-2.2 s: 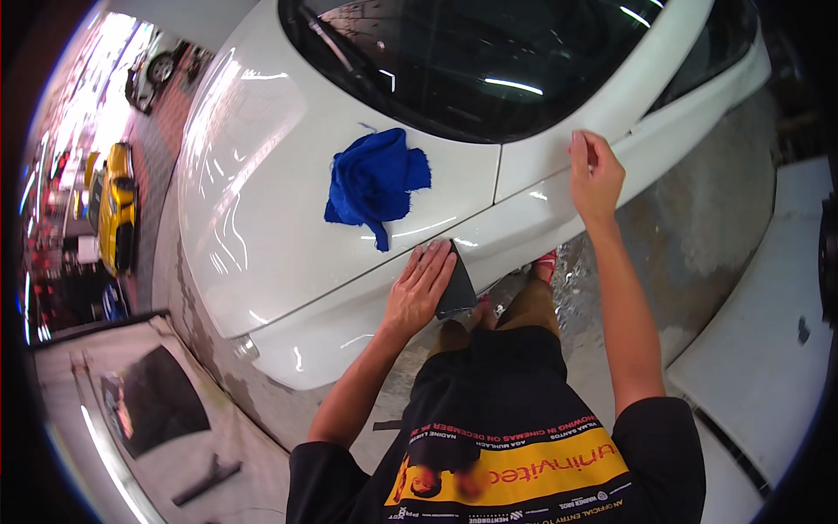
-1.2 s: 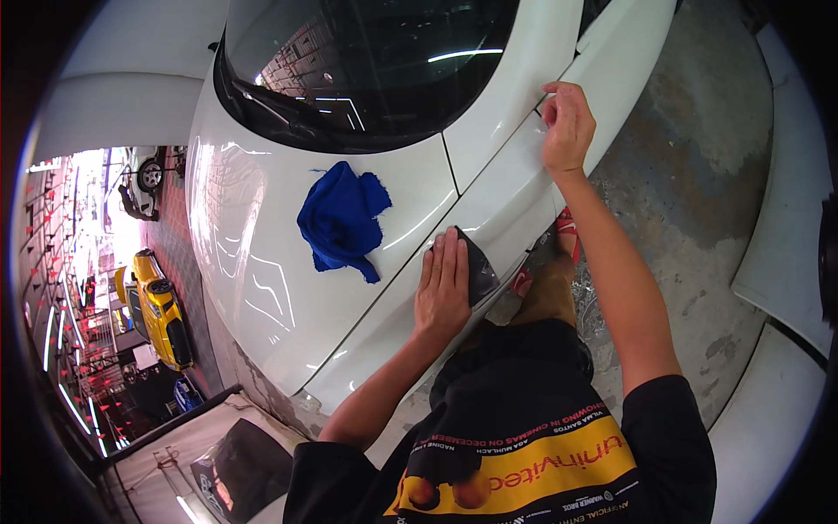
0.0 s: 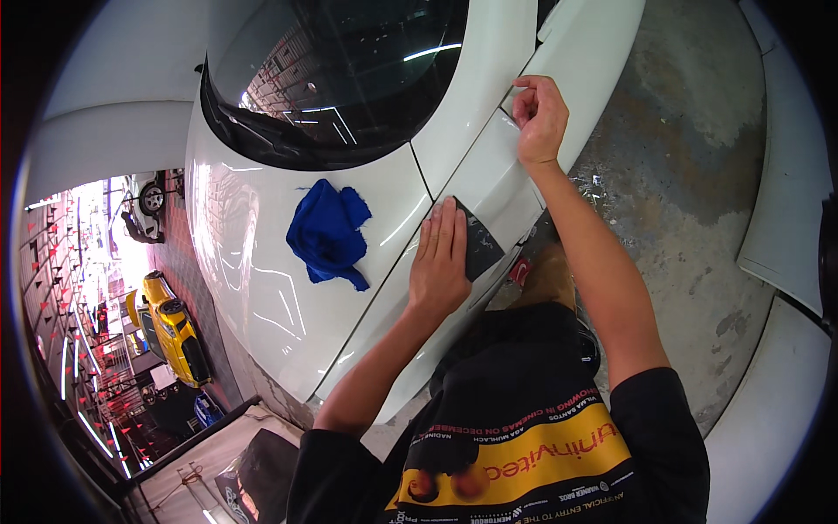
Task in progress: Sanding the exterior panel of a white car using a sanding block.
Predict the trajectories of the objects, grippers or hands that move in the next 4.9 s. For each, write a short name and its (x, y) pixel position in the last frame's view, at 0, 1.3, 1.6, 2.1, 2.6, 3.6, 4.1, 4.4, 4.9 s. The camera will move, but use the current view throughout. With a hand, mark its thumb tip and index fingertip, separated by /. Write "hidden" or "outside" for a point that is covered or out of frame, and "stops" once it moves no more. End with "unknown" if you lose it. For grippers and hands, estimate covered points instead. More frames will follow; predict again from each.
dark gray sanding block: (471, 242) (527, 169) (524, 157) (503, 183) (519, 168) (432, 280) (436, 291) (467, 248) (480, 234)
left hand: (456, 260)/(454, 210) (510, 190)/(508, 134) (508, 182)/(518, 127) (491, 197)/(505, 148) (497, 186)/(508, 137) (428, 289)/(423, 252) (431, 297)/(421, 261) (456, 258)/(447, 218) (469, 245)/(460, 201)
right hand: (545, 78)/(513, 82) (583, 223)/(568, 232) (592, 229)/(581, 237) (596, 230)/(583, 237) (604, 227)/(593, 234) (580, 199)/(572, 211) (578, 201)/(570, 213) (595, 203)/(584, 215) (608, 160)/(598, 175)

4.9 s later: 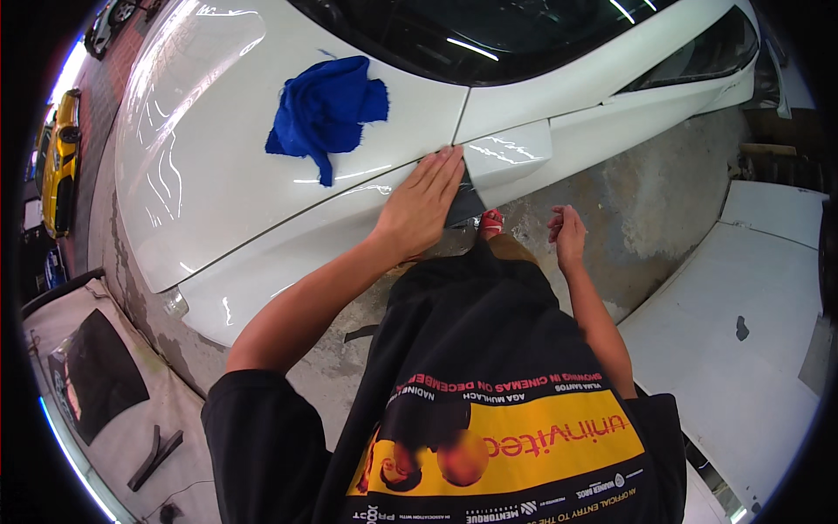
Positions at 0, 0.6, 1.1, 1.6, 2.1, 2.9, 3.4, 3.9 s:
dark gray sanding block: (460, 195) (524, 180) (528, 172) (509, 203) (487, 196) (505, 180) (548, 160) (541, 177)
left hand: (443, 199)/(461, 160) (511, 187)/(523, 146) (513, 178)/(528, 140) (504, 199)/(510, 221) (315, 187)/(308, 178) (300, 184)/(276, 179) (295, 183)/(272, 179) (294, 179)/(269, 176)
right hand: (569, 204)/(551, 210) (572, 203)/(555, 208) (575, 209)/(558, 213) (511, 223)/(491, 201) (492, 198)/(485, 160) (509, 181)/(489, 149) (543, 164)/(524, 137) (548, 167)/(538, 134)

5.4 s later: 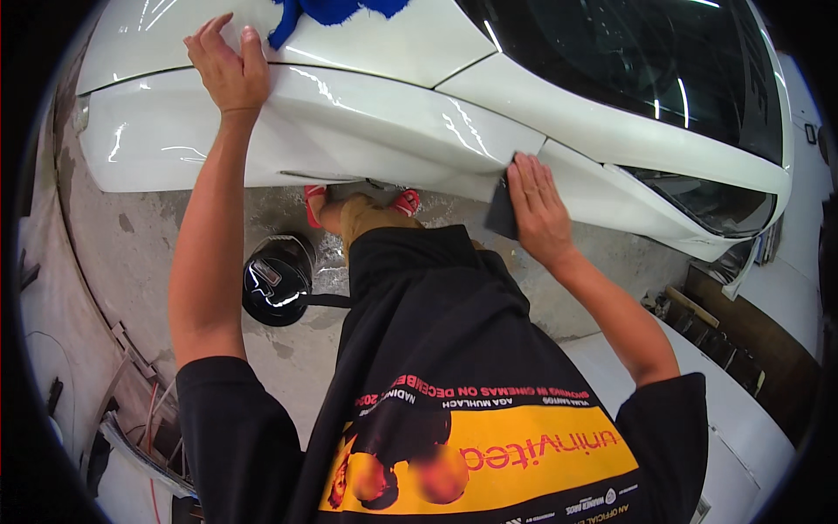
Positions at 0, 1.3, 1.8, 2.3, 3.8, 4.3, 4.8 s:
dark gray sanding block: (509, 204) (494, 174) (501, 165) (487, 206) (439, 155) (446, 147) (349, 145)
left hand: (251, 27)/(232, 13) (246, 34)/(230, 19) (249, 33)/(232, 19) (250, 31)/(233, 15) (244, 184)/(228, 176) (324, 300)/(322, 302) (382, 319)/(384, 317)
right hand: (510, 195)/(505, 159) (496, 185)/(518, 139) (496, 189)/(527, 142) (497, 207)/(513, 167) (454, 159)/(426, 102) (481, 152)/(446, 103) (373, 144)/(354, 105)

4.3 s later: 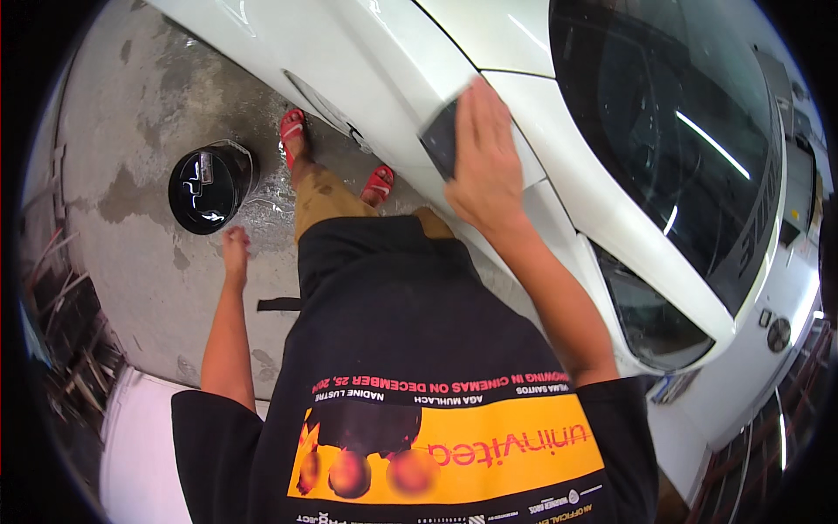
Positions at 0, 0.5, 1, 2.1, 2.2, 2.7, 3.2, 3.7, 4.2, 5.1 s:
dark gray sanding block: (450, 135) (367, 78) (376, 87) (416, 92) (361, 29) outside (376, 24) (480, 140) (449, 102) outside
left hand: (243, 227)/(240, 228) (286, 277)/(288, 275) (262, 225)/(266, 227) (252, 237)/(259, 236) (254, 235)/(260, 235) (273, 256)/(278, 255) (274, 249)/(279, 248) (283, 266)/(287, 265) (285, 254)/(289, 254) (228, 239)/(235, 239)
right hand: (478, 159)/(479, 96) (388, 90)/(398, 46) (396, 117)/(411, 62) (399, 88)/(407, 24) (375, 45)/outside outside (385, 51)/outside (467, 152)/(489, 105) (447, 127)/(450, 58) (346, 9)/outside

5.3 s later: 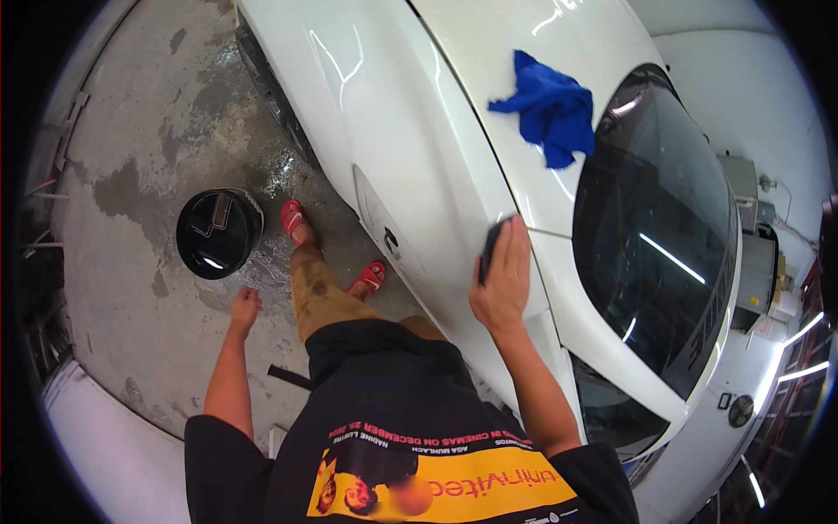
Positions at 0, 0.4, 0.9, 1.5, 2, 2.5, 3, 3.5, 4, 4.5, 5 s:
dark gray sanding block: (495, 248) (498, 261) (385, 25) outside (466, 216) (448, 170) (440, 145) (490, 293) (479, 227) (470, 218) (476, 243)
left hand: (255, 289)/(258, 292) (285, 318)/(287, 320) (251, 334)/(256, 335) (217, 342)/(222, 341) (268, 349)/(270, 349) (292, 349)/(296, 349) (293, 311)/(295, 308) (473, 324)/(495, 314) (487, 236)/(475, 205) (484, 225)/(458, 193) (497, 258)/(472, 224)
right hand: (488, 271)/(510, 222) (494, 284)/(515, 238) (389, 40)/(404, 3) outside (473, 236)/(487, 189) (470, 181)/(463, 142) (460, 152)/(443, 110) (487, 303)/(476, 295) (518, 145)/(516, 144) (519, 145)/(527, 155) (541, 147)/(546, 157)

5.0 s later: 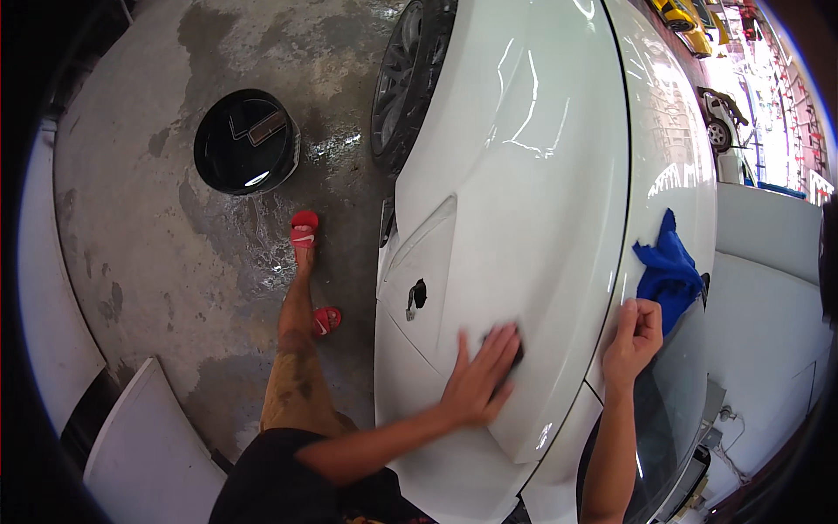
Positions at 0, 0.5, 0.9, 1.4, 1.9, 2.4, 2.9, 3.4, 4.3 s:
dark gray sanding block: (507, 355) (484, 372) (487, 320) (479, 331) (473, 351) (482, 248) (477, 247) (495, 245) (518, 189)
left hand: (516, 381)/(516, 335) (494, 398)/(495, 354) (497, 336)/(489, 289) (502, 333)/(477, 287) (494, 363)/(459, 322) (504, 263)/(469, 220) (496, 266)/(478, 217) (511, 255)/(504, 203) (527, 209)/(528, 161)
right hand: (630, 301)/(626, 312) (638, 300)/(634, 310) (638, 296)/(634, 309) (640, 302)/(637, 313) (645, 291)/(639, 301) (642, 289)/(635, 299) (641, 296)/(637, 309) (637, 311)/(636, 323) (602, 337)/(608, 349)

